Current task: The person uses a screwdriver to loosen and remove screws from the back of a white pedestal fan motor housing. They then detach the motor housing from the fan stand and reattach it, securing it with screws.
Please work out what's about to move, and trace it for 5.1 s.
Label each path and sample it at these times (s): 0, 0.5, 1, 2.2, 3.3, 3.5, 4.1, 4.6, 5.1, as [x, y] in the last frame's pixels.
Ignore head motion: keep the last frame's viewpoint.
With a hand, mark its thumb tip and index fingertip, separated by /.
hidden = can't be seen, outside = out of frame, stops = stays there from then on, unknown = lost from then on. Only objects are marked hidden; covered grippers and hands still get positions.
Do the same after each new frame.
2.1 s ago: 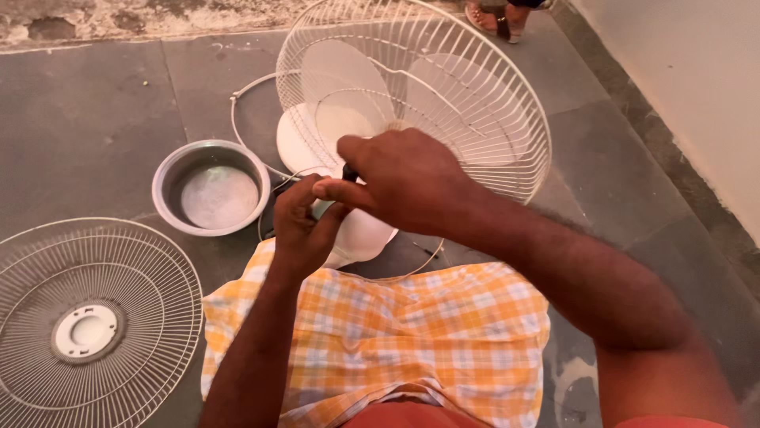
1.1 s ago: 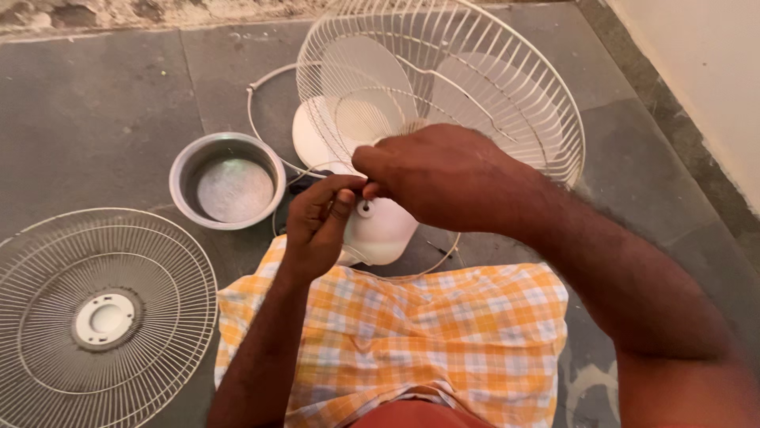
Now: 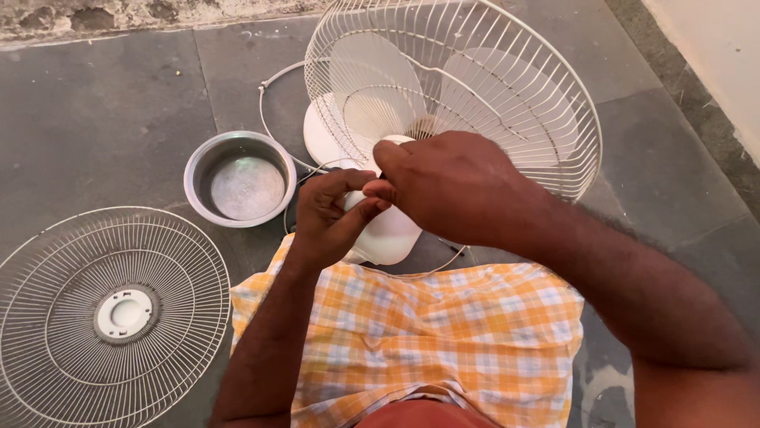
black-handled screwdriver: [382, 177] [372, 188] hidden [361, 180] hidden hidden hidden [374, 198] [380, 195]
white pedestal fan: [425, 119] [425, 119] [425, 119] [425, 119] [425, 119] [425, 119] [425, 119] [418, 116] [408, 117]
left hand: [381, 203]/[380, 184] [380, 204]/[371, 190] [372, 199]/[379, 184] [375, 204]/[361, 184] [358, 204]/[366, 180] [365, 208]/[371, 188] [389, 227]/[372, 197] [378, 210]/[378, 201] [384, 228]/[373, 191]
right hand: [372, 192]/[412, 180] [385, 200]/[389, 180] [396, 194]/[358, 181] [359, 198]/[391, 180] [375, 185]/[343, 171] [390, 196]/[349, 191] [386, 205]/[364, 173] [398, 216]/[366, 204] [374, 215]/[402, 194]

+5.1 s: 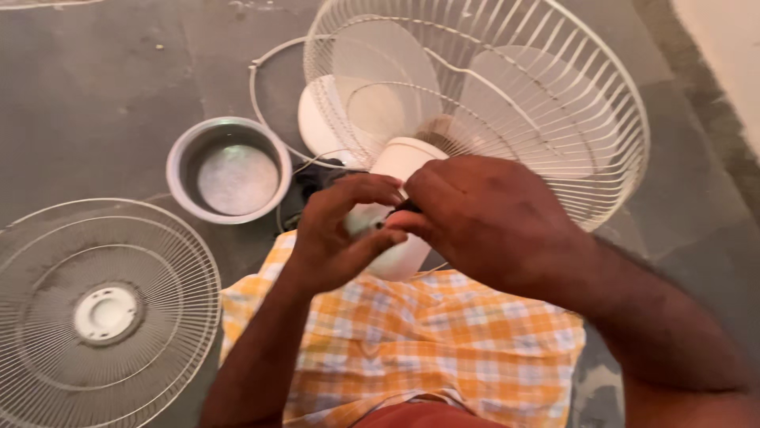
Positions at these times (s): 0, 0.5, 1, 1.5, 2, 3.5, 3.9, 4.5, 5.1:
black-handled screwdriver: [404, 208] [410, 234] [417, 261] [440, 279] [465, 266] [417, 281] [416, 273] [413, 259] [384, 199]
white pedestal fan: [439, 128] [430, 129] [446, 139] [466, 155] [462, 146] [464, 149] [463, 145] [457, 137] [481, 120]
left hand: [406, 240]/[395, 200] [425, 271]/[363, 211] [433, 286]/[372, 223] [430, 290]/[378, 232] [431, 286]/[380, 230] [433, 291]/[380, 228] [435, 289]/[378, 224] [421, 273]/[372, 213] [418, 245]/[369, 183]
right hand: [397, 230]/[428, 207] [428, 246]/[402, 225] [431, 280]/[417, 256] [446, 290]/[419, 271] [476, 284]/[482, 249] [428, 281]/[411, 266] [422, 284]/[398, 263] [432, 263]/[408, 236] [413, 194]/[378, 196]

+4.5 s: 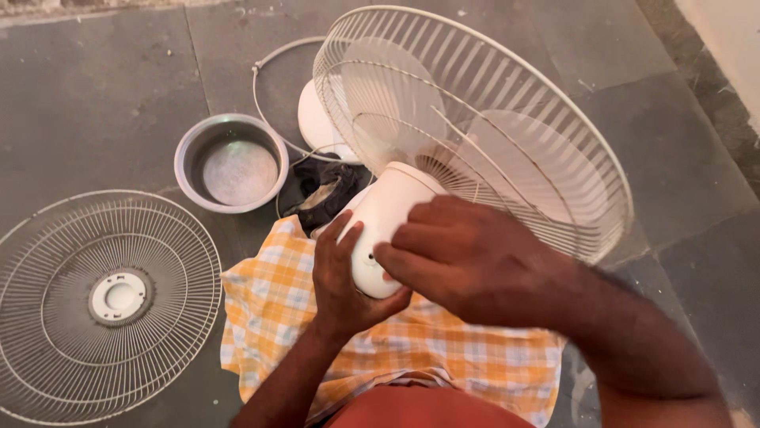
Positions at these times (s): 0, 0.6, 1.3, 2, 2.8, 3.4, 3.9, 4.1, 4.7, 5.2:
black-handled screwdriver: [388, 275] [363, 215] [363, 184] [368, 207] [366, 189] [370, 189] [371, 194] [367, 197] [368, 192] [365, 190]
white pedestal fan: [433, 157] [457, 156] [448, 163] stops
left hand: [406, 282]/[357, 225] [402, 255]/[354, 196] [400, 254]/[356, 191] [345, 210]/[366, 191] [359, 193]/[366, 176] [356, 201]/[371, 195] [366, 211]/[375, 187] [358, 211]/[376, 176] [357, 206]/[374, 185] [371, 218]/[379, 174]
right hand: [407, 279]/[383, 253] [390, 211]/[356, 212] [342, 196]/[372, 178] [363, 218]/[376, 202] [349, 194]/[378, 176] [363, 212]/[362, 192] [357, 202]/[390, 189] [349, 200]/[386, 184] [373, 204]/[366, 199] [373, 184]/[370, 167]

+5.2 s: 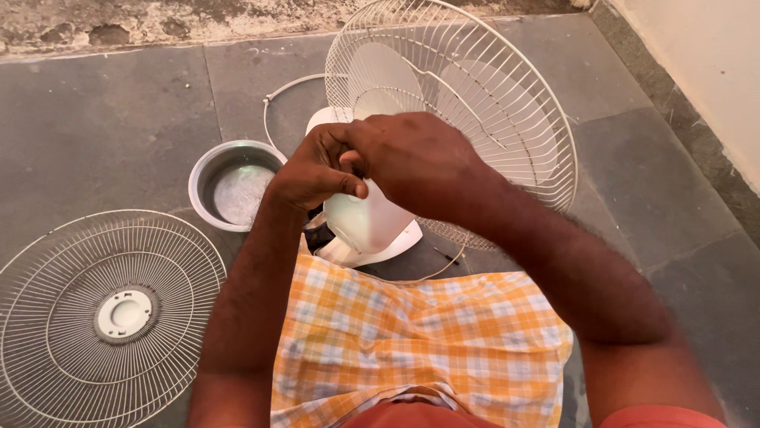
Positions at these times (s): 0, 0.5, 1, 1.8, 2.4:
black-handled screwdriver: [357, 170] [360, 169] [356, 168] [358, 148] [358, 164]
left hand: [362, 197]/[370, 159] [359, 178]/[365, 165] [359, 192]/[367, 157] [373, 189]/[353, 168] [355, 173]/[366, 165]
right hand: [364, 160]/[362, 148] [380, 164]/[364, 170] [365, 156]/[369, 148] [348, 157]/[379, 144] [380, 157]/[363, 160]

